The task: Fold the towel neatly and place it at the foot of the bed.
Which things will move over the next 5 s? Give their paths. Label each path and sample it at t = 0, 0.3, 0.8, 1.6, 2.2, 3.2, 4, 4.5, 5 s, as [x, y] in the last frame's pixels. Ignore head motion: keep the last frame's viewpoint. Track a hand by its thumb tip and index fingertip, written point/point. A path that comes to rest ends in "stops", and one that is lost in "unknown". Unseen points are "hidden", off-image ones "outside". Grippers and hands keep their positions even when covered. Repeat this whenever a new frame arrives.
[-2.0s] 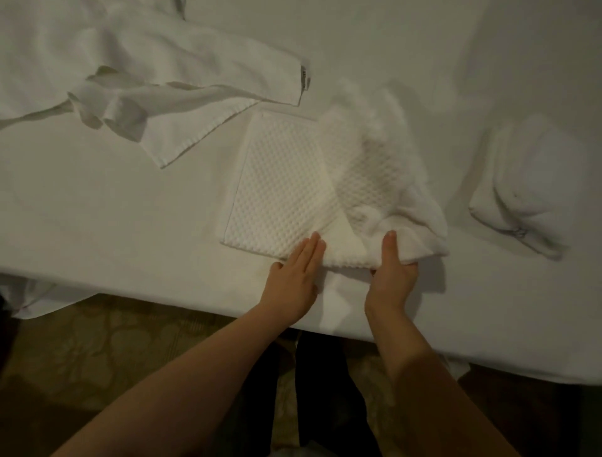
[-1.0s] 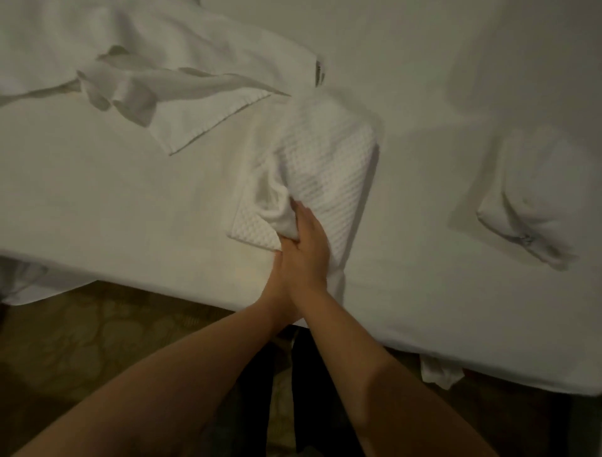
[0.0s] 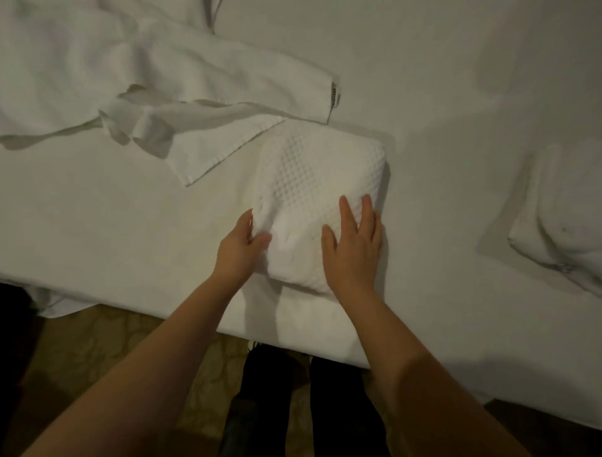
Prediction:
white waffle-textured towel: [318, 203] [317, 203] [440, 147] [488, 172] stops
left hand: [267, 234]/[258, 214] [285, 233]/[251, 210] [473, 128]/[441, 111] [311, 123]/[297, 111] [313, 130]/[299, 88] unknown
right hand: [327, 224]/[344, 196] [328, 211]/[352, 183] [515, 150]/[524, 141] [341, 116]/[339, 104] [325, 91]/[322, 94] unknown

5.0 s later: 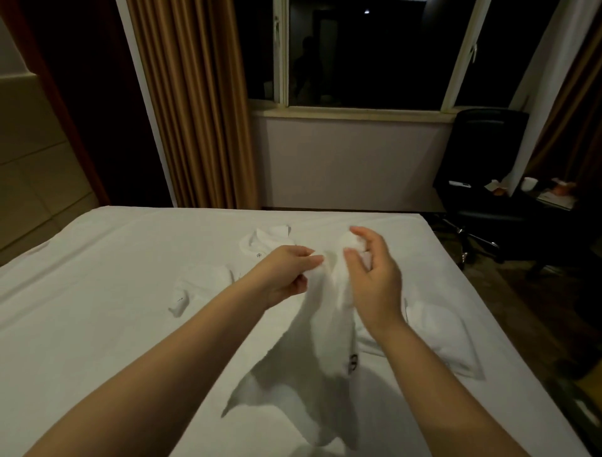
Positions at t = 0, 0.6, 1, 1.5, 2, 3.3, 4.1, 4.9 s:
white towel with red flower logo: [310, 353] [296, 356] [309, 358] [283, 351] [293, 339] [293, 262] [291, 359] [288, 368]
left hand: [320, 258]/[324, 266] [301, 241]/[309, 251] [313, 257]/[314, 265] [308, 257]/[311, 262] [265, 228]/[274, 236] [207, 211]/[211, 214] [219, 409]/[224, 408] [232, 336]/[235, 336]
right hand: [347, 246]/[349, 228] [297, 266]/[310, 240] [320, 264]/[317, 263] [297, 270]/[300, 256] [295, 313]/[297, 304] [350, 187]/[349, 193] [371, 379]/[376, 386] [331, 321]/[330, 322]

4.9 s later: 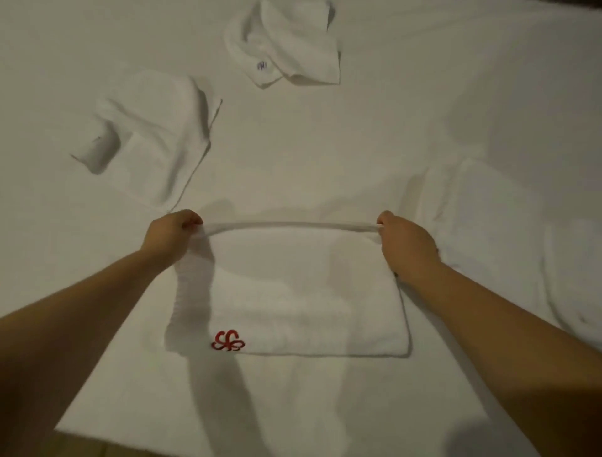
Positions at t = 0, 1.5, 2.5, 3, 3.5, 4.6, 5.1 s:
white towel with red flower logo: [292, 289] [293, 294] [200, 297] [226, 294] [347, 297] outside outside
left hand: [192, 225]/[200, 223] [187, 327]/[170, 329] [193, 363]/[198, 354] [183, 328]/[171, 307] [315, 302]/[301, 297] [589, 315]/[543, 279] [430, 224]/[430, 213]
right hand: [386, 229]/[382, 228] [386, 314]/[401, 315] [206, 273]/[212, 266] [249, 307]/[289, 268] [355, 295]/[393, 239] outside [538, 240]/[545, 200]

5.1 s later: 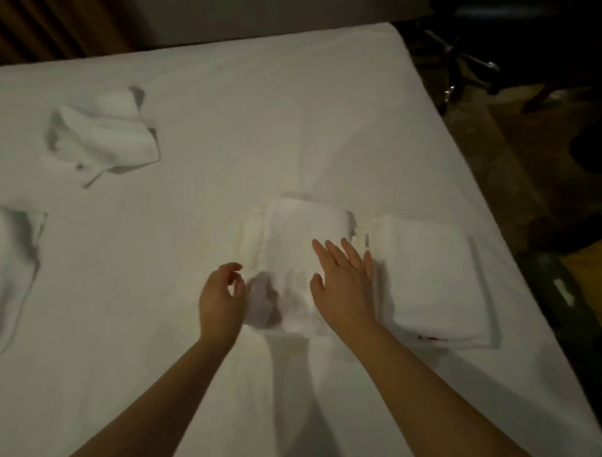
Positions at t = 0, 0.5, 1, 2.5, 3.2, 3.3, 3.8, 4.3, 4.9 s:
white washcloth with blue flower logo: [103, 135] [103, 135] [111, 130] hidden hidden hidden outside outside hidden
left hand: [237, 281]/[239, 268] [93, 293]/[89, 286] [101, 291]/[86, 275] unknown
right hand: [316, 268]/[314, 231] [157, 253]/[164, 227] [121, 163]/[110, 145] unknown

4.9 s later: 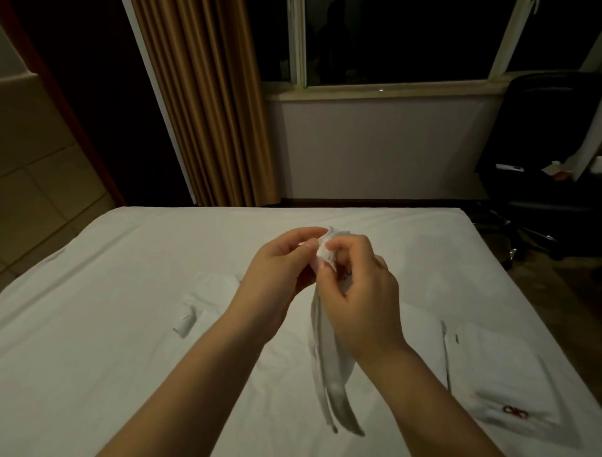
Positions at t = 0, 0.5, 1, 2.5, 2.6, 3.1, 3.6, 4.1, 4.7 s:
white washcloth with blue flower logo: [329, 339] [330, 345] [290, 331] [305, 340] [308, 385] [307, 417] [310, 411] [310, 418] [331, 348]
left hand: [317, 232]/[338, 230] [337, 257]/[335, 249] [286, 266]/[295, 265] [267, 341]/[274, 333] [270, 387]/[276, 382] [273, 421]/[279, 418] [282, 387]/[280, 393] [278, 417]/[277, 429] [309, 336]/[303, 335]
right hand: [310, 255]/[322, 241] [322, 280]/[333, 271] [326, 292]/[335, 265] [328, 336]/[332, 338] [330, 378]/[334, 379] [326, 413]/[327, 416] [331, 378]/[331, 377] [322, 385]/[332, 372] [346, 344]/[356, 339]

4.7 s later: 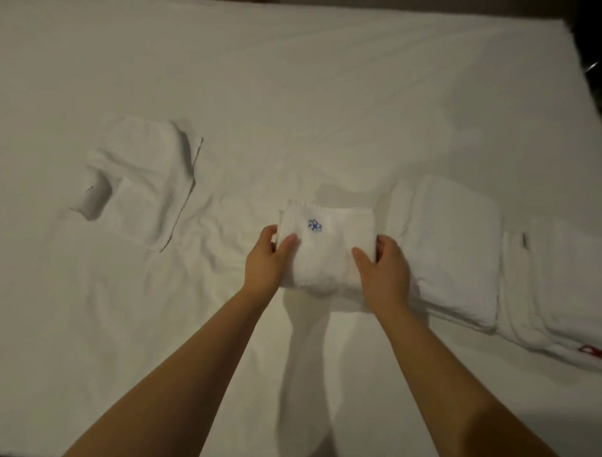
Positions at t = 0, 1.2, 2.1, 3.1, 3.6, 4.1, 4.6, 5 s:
white washcloth with blue flower logo: [139, 181] [26, 213] hidden hidden hidden hidden hidden hidden
left hand: [291, 234]/[282, 229] [47, 269]/[4, 241] unknown
right hand: [354, 249]/[370, 240] [42, 200]/[39, 211] unknown

